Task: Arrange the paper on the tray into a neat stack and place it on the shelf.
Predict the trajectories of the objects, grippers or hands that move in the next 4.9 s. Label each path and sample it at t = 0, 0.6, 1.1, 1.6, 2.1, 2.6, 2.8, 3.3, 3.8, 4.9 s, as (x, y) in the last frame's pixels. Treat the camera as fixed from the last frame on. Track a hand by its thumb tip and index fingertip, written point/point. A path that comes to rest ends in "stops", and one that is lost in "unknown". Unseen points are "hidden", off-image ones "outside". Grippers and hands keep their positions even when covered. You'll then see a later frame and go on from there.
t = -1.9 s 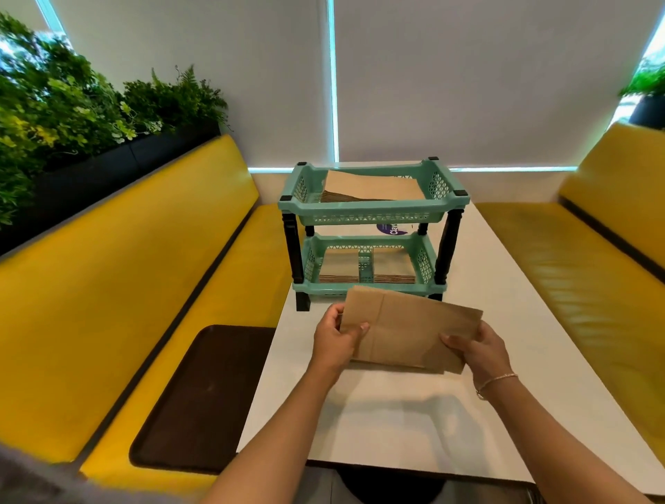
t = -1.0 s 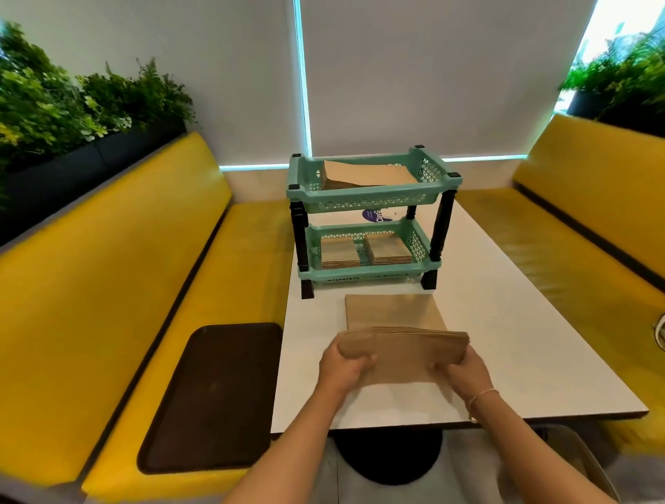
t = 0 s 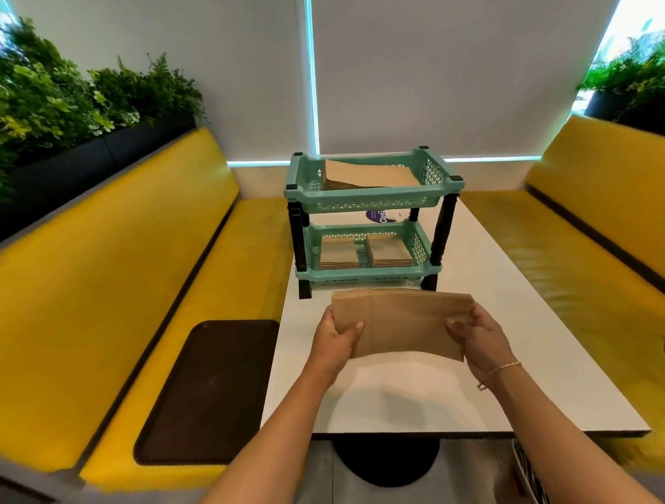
bundle of brown paper bags: (401, 323) (399, 337) (396, 330) (396, 333) (399, 325) (390, 306) (390, 248) (381, 109) (376, 161) (366, 171)
left hand: (363, 320)/(351, 300) (372, 335)/(354, 315) (359, 348)/(350, 333) (380, 369)/(378, 349) (394, 355)/(372, 326) (365, 334)/(364, 305) (359, 283)/(360, 260) (355, 134)/(346, 125) (351, 157)/(334, 161) (341, 164)/(320, 167)
right hand: (444, 324)/(444, 304) (433, 343)/(437, 322) (438, 332)/(445, 317) (390, 367)/(401, 342) (392, 361)/(405, 335) (403, 289)/(418, 265) (407, 230)/(410, 212) (415, 118)/(416, 108) (407, 158)/(411, 162) (397, 175)/(400, 179)

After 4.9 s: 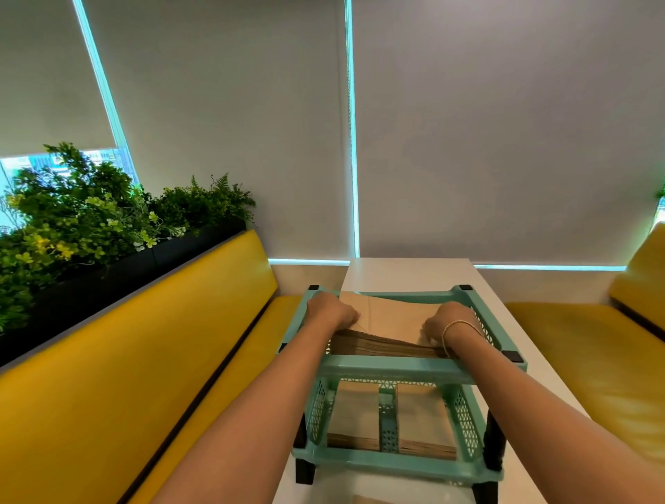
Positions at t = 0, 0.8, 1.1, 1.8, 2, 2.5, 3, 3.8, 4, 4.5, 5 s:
bundle of brown paper bags: (370, 500) (370, 500) (370, 500) outside outside outside outside outside outside outside outside
left hand: (356, 311)/(333, 309) (378, 303)/(373, 299) (399, 498)/(380, 477) outside outside/(355, 503) outside outside outside outside outside outside
right hand: (430, 324)/(434, 329) (399, 348)/(397, 336) outside/(450, 492) outside outside outside outside outside outside outside outside

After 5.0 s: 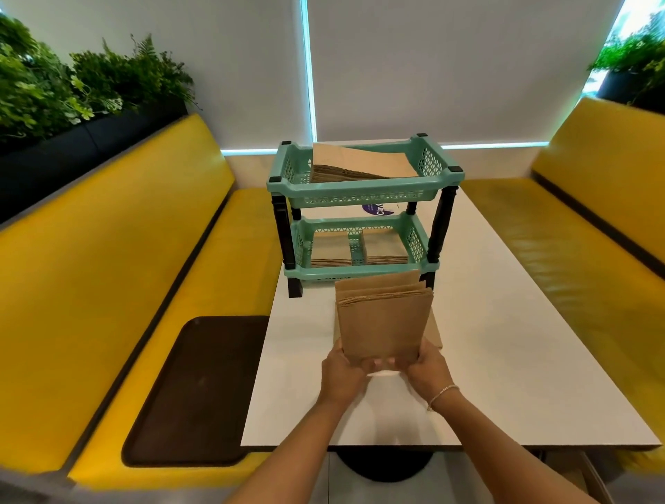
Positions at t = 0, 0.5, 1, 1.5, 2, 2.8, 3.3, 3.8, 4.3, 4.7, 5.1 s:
bundle of brown paper bags: (382, 321) (387, 311) (383, 113) (369, 143) (363, 157) (366, 156) (366, 156) (366, 156) (366, 156) (366, 156) hidden
thin bundle of brown paper bags: (432, 330) (432, 330) (432, 330) (432, 330) (432, 330) (432, 330) (389, 316) (389, 320) (404, 125) (385, 110) (369, 137)
left hand: (382, 359)/(366, 342) (368, 346)/(360, 328) (339, 148)/(325, 142) (334, 142)/(318, 142) (332, 151)/(314, 153) (331, 131)/(319, 122) (354, 308)/(333, 295) (361, 327)/(353, 318) (362, 164)/(344, 145) (341, 121)/(319, 120) (329, 150)/(313, 151)
right hand: (382, 360)/(393, 340) (406, 285)/(417, 267) (429, 114)/(439, 99) (410, 135)/(409, 144) (393, 161)/(399, 166) (386, 141)/(398, 128) (415, 317)/(431, 305) (412, 341)/(433, 329) (430, 159)/(442, 138) (406, 133)/(410, 132) (402, 152)/(403, 159)

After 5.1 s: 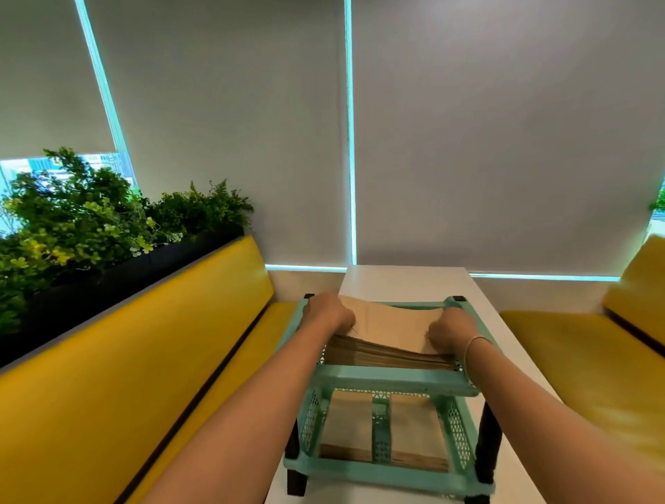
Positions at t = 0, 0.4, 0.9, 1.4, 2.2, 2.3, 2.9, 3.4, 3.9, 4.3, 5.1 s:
thick stack of brown paper bags: (388, 356) (382, 349) (383, 339) (386, 327) (386, 329) (387, 328) (386, 328) (386, 331) (393, 326) (393, 327) (385, 323)
left hand: (349, 316)/(333, 313) (354, 319)/(348, 323) (364, 316)/(355, 324) (373, 306)/(365, 311) (359, 341)/(344, 300) (360, 333)/(330, 286) (365, 341)/(352, 286) (365, 342)/(354, 287) (365, 339)/(352, 281) (367, 339)/(352, 282) (363, 331)/(357, 286)
right hand: (434, 321)/(436, 328) (425, 337)/(427, 340) (423, 341)/(431, 345) (417, 327)/(427, 327) (424, 335)/(419, 307) (422, 335)/(421, 305) (390, 315)/(412, 281) (347, 297)/(367, 288) (472, 256)/(430, 296) (462, 257)/(436, 287) (418, 322)/(408, 296)

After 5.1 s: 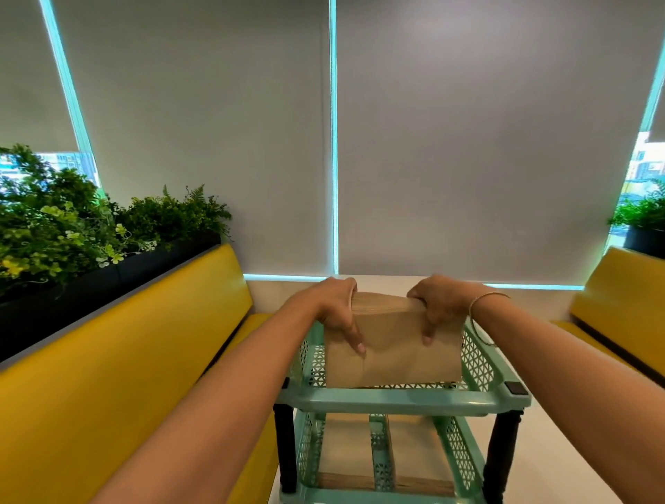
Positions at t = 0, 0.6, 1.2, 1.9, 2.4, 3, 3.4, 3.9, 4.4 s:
thick stack of brown paper bags: (393, 341) (388, 351) (399, 285) (381, 286) (396, 327) (394, 344) stops
left hand: (367, 350)/(357, 301) (368, 365)/(363, 315) (318, 250)/(373, 301) (336, 285)/(344, 289) (359, 344)/(352, 301) (361, 352)/(346, 288) (357, 353)/(345, 290) (353, 356)/(348, 297) (355, 354)/(350, 303)
right hand: (423, 339)/(410, 311) (398, 357)/(387, 323) (424, 283)/(413, 275) (440, 314)/(445, 269) (429, 345)/(427, 319) (413, 330)/(429, 287) (369, 309)/(388, 280) (468, 263)/(443, 297) (440, 343)/(425, 313)

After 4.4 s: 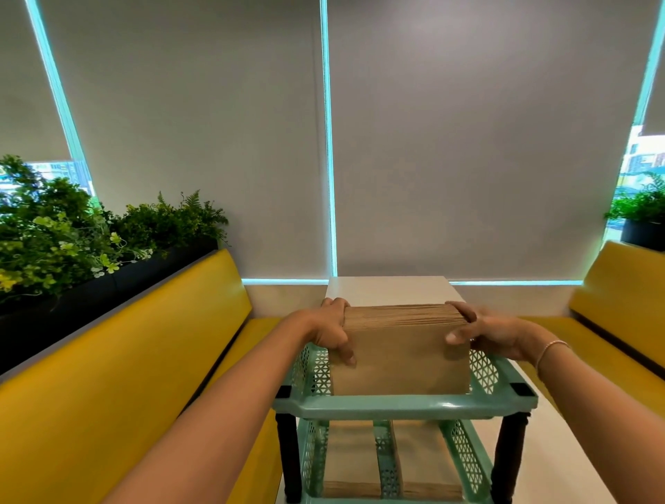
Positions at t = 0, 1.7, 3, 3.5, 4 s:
thick stack of brown paper bags: (400, 349) (387, 356) stops
left hand: (357, 360)/(350, 307) (331, 336)/(331, 337) (413, 460)/(405, 479) (401, 438)/(396, 436) (405, 458)/(404, 458)
right hand: (443, 346)/(427, 316) (413, 329)/(428, 347) (431, 495)/(424, 483) (434, 445)/(441, 452) (427, 448)/(434, 452)

